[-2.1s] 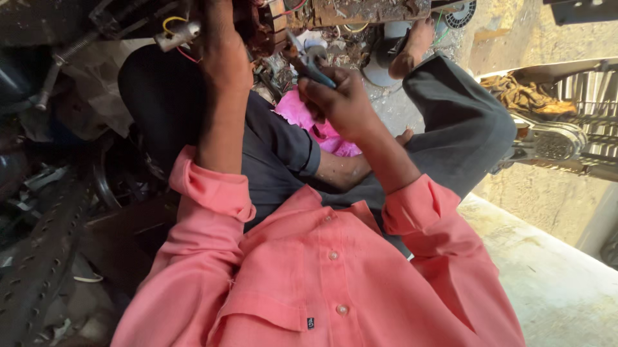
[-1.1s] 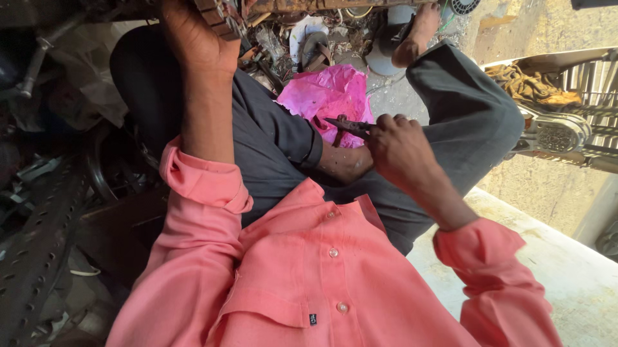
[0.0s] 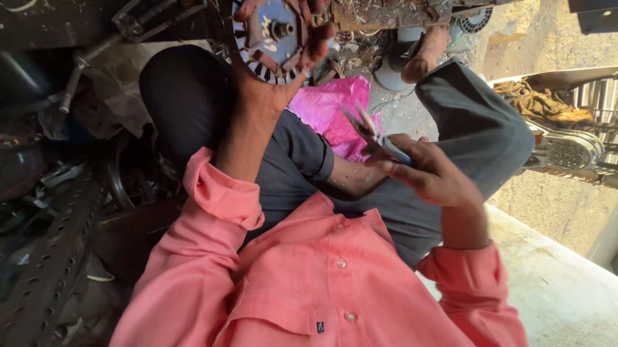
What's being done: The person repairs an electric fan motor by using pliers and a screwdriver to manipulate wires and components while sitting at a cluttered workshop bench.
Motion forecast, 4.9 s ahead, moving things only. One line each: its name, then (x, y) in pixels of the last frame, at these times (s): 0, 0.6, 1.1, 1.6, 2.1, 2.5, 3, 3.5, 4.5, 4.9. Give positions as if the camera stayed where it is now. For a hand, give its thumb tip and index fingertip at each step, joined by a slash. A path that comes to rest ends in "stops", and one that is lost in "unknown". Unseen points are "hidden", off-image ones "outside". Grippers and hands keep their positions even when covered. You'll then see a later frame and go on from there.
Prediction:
round fan motor stator: (270, 35) (272, 34) (258, 36) (266, 59) (273, 16) (252, 23) (292, 21) (264, 25) (273, 38) (280, 45)
blue-handled needle-nose pliers: (377, 141) (348, 100) (309, 107) (311, 115) (325, 73) (311, 89) (326, 85) (365, 107) (362, 126) (353, 111)
left hand: (244, 13)/(298, 6) (248, 12)/(308, 20) (243, 5)/(291, 0) (250, 36)/(297, 19) (248, 19)/outside (225, 15)/outside (261, 3)/outside outside (245, 29)/(304, 25) (250, 41)/(306, 35)
right hand: (384, 165)/(372, 152) (355, 131)/(352, 126) (297, 118)/(291, 100) (337, 121)/(326, 154) (322, 103)/(329, 115) (331, 99)/(326, 120) (320, 100)/(326, 106) (376, 128)/(386, 126) (368, 152)/(354, 154) (356, 136)/(359, 138)

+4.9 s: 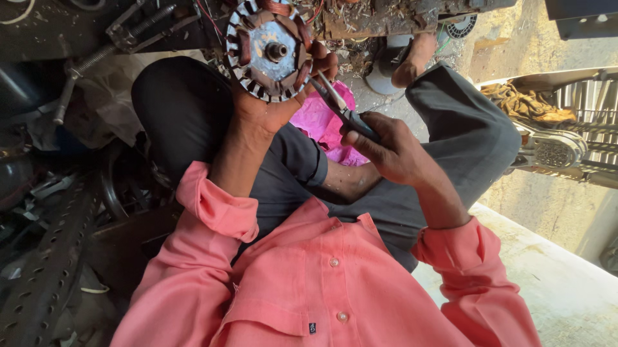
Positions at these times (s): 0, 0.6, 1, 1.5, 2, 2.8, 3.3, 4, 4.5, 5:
round fan motor stator: (270, 51) (259, 45) (270, 55) (281, 58) (290, 46) (311, 59) (291, 18) (305, 29) (249, 2) outside
blue-handled needle-nose pliers: (345, 114) (333, 105) (338, 97) (331, 105) (325, 106) (345, 101) (342, 74) (343, 70) (330, 65) (409, 15)
small copper wire coil: (303, 74) (295, 73) (300, 86) (305, 92) hidden hidden (328, 56) (305, 50) (287, 46) (339, 21)
left hand: (240, 48)/(297, 40) (252, 40)/(297, 39) (247, 37)/(293, 26) (261, 33)/(301, 32) (255, 32)/(302, 17) (305, 41)/(305, 3) (275, 22)/outside (288, 35)/outside (231, 6)/outside outside
right hand: (349, 138)/(352, 139) (332, 129)/(329, 128) (345, 123)/(356, 122) (330, 132)/(331, 138) (346, 130)/(338, 158) (352, 112)/(356, 108) (347, 99)/(349, 106) (352, 85)/(358, 80) (335, 84)/(344, 93) (407, 46)/(415, 52)

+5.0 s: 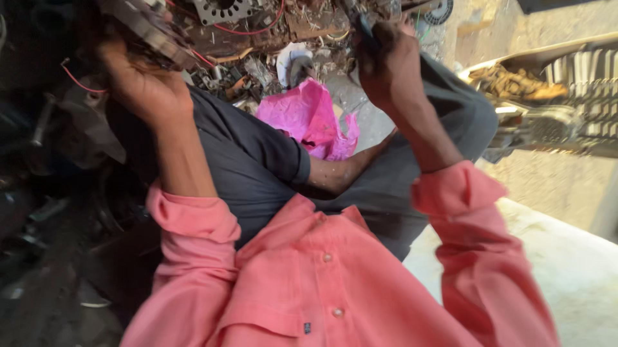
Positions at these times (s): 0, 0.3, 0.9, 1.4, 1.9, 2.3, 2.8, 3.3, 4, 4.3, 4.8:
round fan motor stator: (147, 31) (154, 41) (173, 52) (217, 59) (218, 64) (211, 54) (227, 67) (238, 67) (215, 53) (216, 54) (214, 60)
blue-handled needle-nose pliers: (359, 21) (349, 40) (336, 142) (338, 123) (295, 123) (284, 111) (290, 114) (287, 102) (337, 132) (328, 143) (333, 141)
small copper wire coil: (294, 38) (317, 22) hidden hidden hidden hidden hidden hidden hidden hidden hidden
small copper wire coil: hidden hidden hidden hidden (246, 96) (241, 84) (250, 99) (272, 96) (325, 131) (323, 139) (316, 141)
left hand: (113, 42)/(133, 15) (117, 49)/(141, 19) (133, 53)/(155, 28) (173, 63)/(226, 36) (181, 71)/(246, 44) (192, 62)/(242, 38) (233, 85)/(242, 42) (236, 73)/(232, 38) (193, 47)/(183, 18) (196, 51)/(180, 17) (192, 53)/(176, 21)
right hand: (364, 50)/(373, 54) (356, 65)/(367, 68) (354, 150)/(359, 147) (336, 148)/(336, 146) (307, 151)/(303, 151) (290, 136)/(289, 140) (303, 138)/(303, 144) (306, 125)/(310, 148) (352, 141)/(356, 140) (344, 147)/(349, 137) (347, 149)/(350, 129)

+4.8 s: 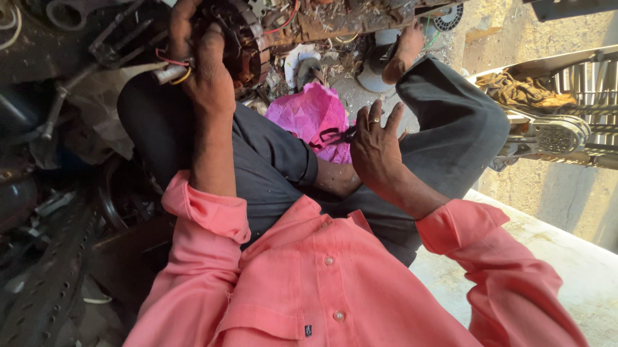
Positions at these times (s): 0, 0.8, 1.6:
round fan motor stator: (235, 42) (226, 41) (250, 55)
blue-handled needle-nose pliers: (346, 136) (329, 76) (399, 98)
left hand: (212, 32)/outside (200, 31)/outside (219, 39)/(258, 13)
right hand: (360, 145)/(363, 125) (318, 104)/(334, 85) (379, 111)/(386, 105)

